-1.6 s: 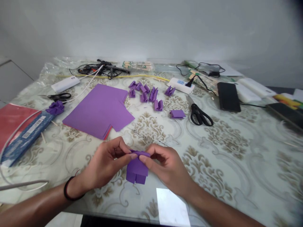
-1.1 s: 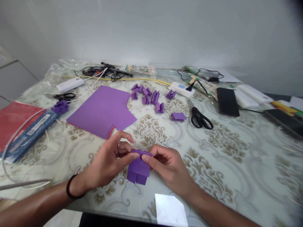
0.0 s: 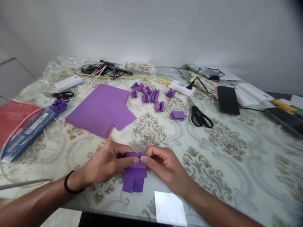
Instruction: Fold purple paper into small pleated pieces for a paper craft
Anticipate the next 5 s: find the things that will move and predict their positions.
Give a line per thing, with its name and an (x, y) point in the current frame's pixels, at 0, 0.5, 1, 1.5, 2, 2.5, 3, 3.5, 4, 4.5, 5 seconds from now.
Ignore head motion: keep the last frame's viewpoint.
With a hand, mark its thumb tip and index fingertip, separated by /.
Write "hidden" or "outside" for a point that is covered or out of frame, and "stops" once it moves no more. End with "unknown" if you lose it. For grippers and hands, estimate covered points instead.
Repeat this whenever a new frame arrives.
folded purple paper strip: (135, 172) (134, 155) (139, 150) (138, 148) (138, 146) (137, 149) (137, 146) (138, 144) (138, 143) (138, 141) (142, 155)
left hand: (140, 158)/(123, 170) (133, 142)/(126, 154) (135, 146)/(134, 145) (131, 141)/(131, 144) (129, 137)/(129, 138) (129, 139)/(125, 141) (126, 135)/(121, 139) (127, 136)/(121, 139) (124, 132)/(118, 139) (125, 137)/(115, 141) (128, 144)/(126, 140)
right hand: (137, 157)/(150, 167) (138, 160)/(140, 154) (141, 156)/(143, 139) (142, 157)/(137, 141) (144, 153)/(137, 138) (144, 151)/(139, 140) (145, 150)/(140, 138) (145, 147)/(143, 136) (147, 145)/(144, 135) (146, 144)/(143, 135) (142, 149)/(141, 143)

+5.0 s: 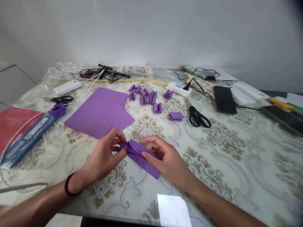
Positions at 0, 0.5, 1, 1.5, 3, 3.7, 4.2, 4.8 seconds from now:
folded purple paper strip: (140, 157) (141, 153) (141, 149) (140, 150) (133, 178) (127, 178) (128, 171) (130, 159)
left hand: (127, 147)/(124, 143) (128, 143)/(124, 147) (128, 140)/(123, 141) (125, 136)/(121, 142) (136, 155)/(135, 159) (137, 153)/(136, 153) (137, 156)/(134, 150) (133, 149)/(130, 143)
right hand: (140, 151)/(140, 145) (144, 148)/(141, 145) (145, 145)/(142, 141) (144, 148)/(141, 142) (137, 160)/(134, 148) (137, 161)/(147, 160) (138, 154)/(144, 154) (143, 151)/(148, 146)

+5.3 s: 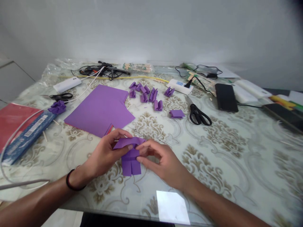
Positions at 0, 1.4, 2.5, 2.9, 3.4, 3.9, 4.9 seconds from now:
folded purple paper strip: (131, 155) (132, 155) (134, 163) (134, 163) (135, 162) (140, 163) (133, 156)
left hand: (131, 145)/(132, 139) (134, 143)/(128, 133) (137, 165)/(136, 155) (134, 169)/(139, 164) (134, 165)/(140, 164) (138, 166)/(145, 171) (136, 157)/(143, 143)
right hand: (137, 158)/(136, 152) (138, 163)/(134, 140) (140, 154)/(142, 153) (140, 165)/(142, 161) (144, 158)/(138, 149) (145, 155)/(140, 157) (140, 147)/(147, 153)

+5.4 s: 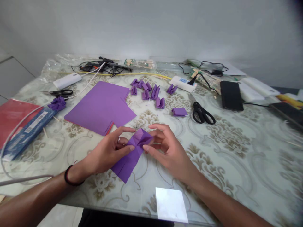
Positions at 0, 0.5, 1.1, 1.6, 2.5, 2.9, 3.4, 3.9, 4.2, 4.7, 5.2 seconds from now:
folded purple paper strip: (132, 153) (132, 152) (136, 142) (137, 146) (138, 142) (138, 140) (137, 137) (137, 140) (138, 140) (136, 143) (137, 145)
left hand: (136, 147)/(137, 133) (136, 140)/(134, 149) (134, 145)/(134, 130) (132, 149)/(136, 138) (126, 135)/(128, 131) (128, 134)/(128, 132) (128, 130)/(125, 131) (128, 137)/(121, 138) (127, 138)/(121, 137) (128, 141)/(129, 132) (132, 147)/(140, 143)
right hand: (143, 145)/(147, 129) (143, 147)/(143, 131) (143, 144)/(150, 146) (143, 144)/(144, 137) (147, 139)/(148, 134) (147, 138)/(147, 135) (149, 133)/(151, 136) (148, 141)/(161, 146) (146, 144)/(157, 145) (150, 142)/(156, 141) (145, 148)/(147, 137)

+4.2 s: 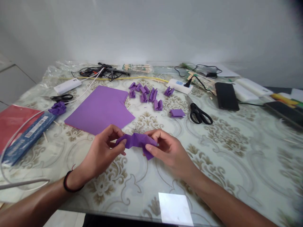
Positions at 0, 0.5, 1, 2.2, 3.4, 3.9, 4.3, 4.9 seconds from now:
folded purple paper strip: (137, 141) (135, 144) (136, 147) (135, 148) (131, 143) (132, 142) (137, 140) (138, 141)
left hand: (127, 140)/(121, 139) (127, 143)/(128, 134) (132, 149)/(139, 145) (130, 147)/(131, 136) (130, 141)/(122, 119) (129, 140)/(126, 138) (132, 149)/(135, 138) (136, 149)/(141, 144)
right hand: (145, 145)/(156, 146) (149, 143)/(154, 142) (144, 149)/(146, 138) (142, 152)/(136, 143) (144, 158)/(135, 145) (137, 170)/(135, 146) (142, 150)/(140, 146) (142, 148)/(141, 145)

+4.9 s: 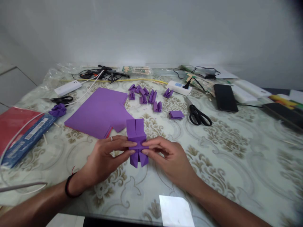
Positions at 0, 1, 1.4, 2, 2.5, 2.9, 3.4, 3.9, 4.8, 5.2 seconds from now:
left hand: (135, 151)/(140, 146) (136, 152)/(143, 147) (137, 155)/(140, 141) (134, 150)/(139, 144) (132, 152)/(138, 151) (136, 154)/(136, 149) (132, 147)/(132, 133) (130, 145)/(129, 133) (131, 148)/(127, 127) (130, 145)/(126, 149)
right hand: (141, 150)/(141, 147) (141, 150)/(142, 147) (143, 149)/(142, 145) (144, 148)/(143, 149) (142, 153)/(145, 150) (142, 151)/(144, 151) (142, 151)/(143, 149) (143, 147)/(145, 135) (148, 153)/(141, 148) (140, 152)/(144, 159)

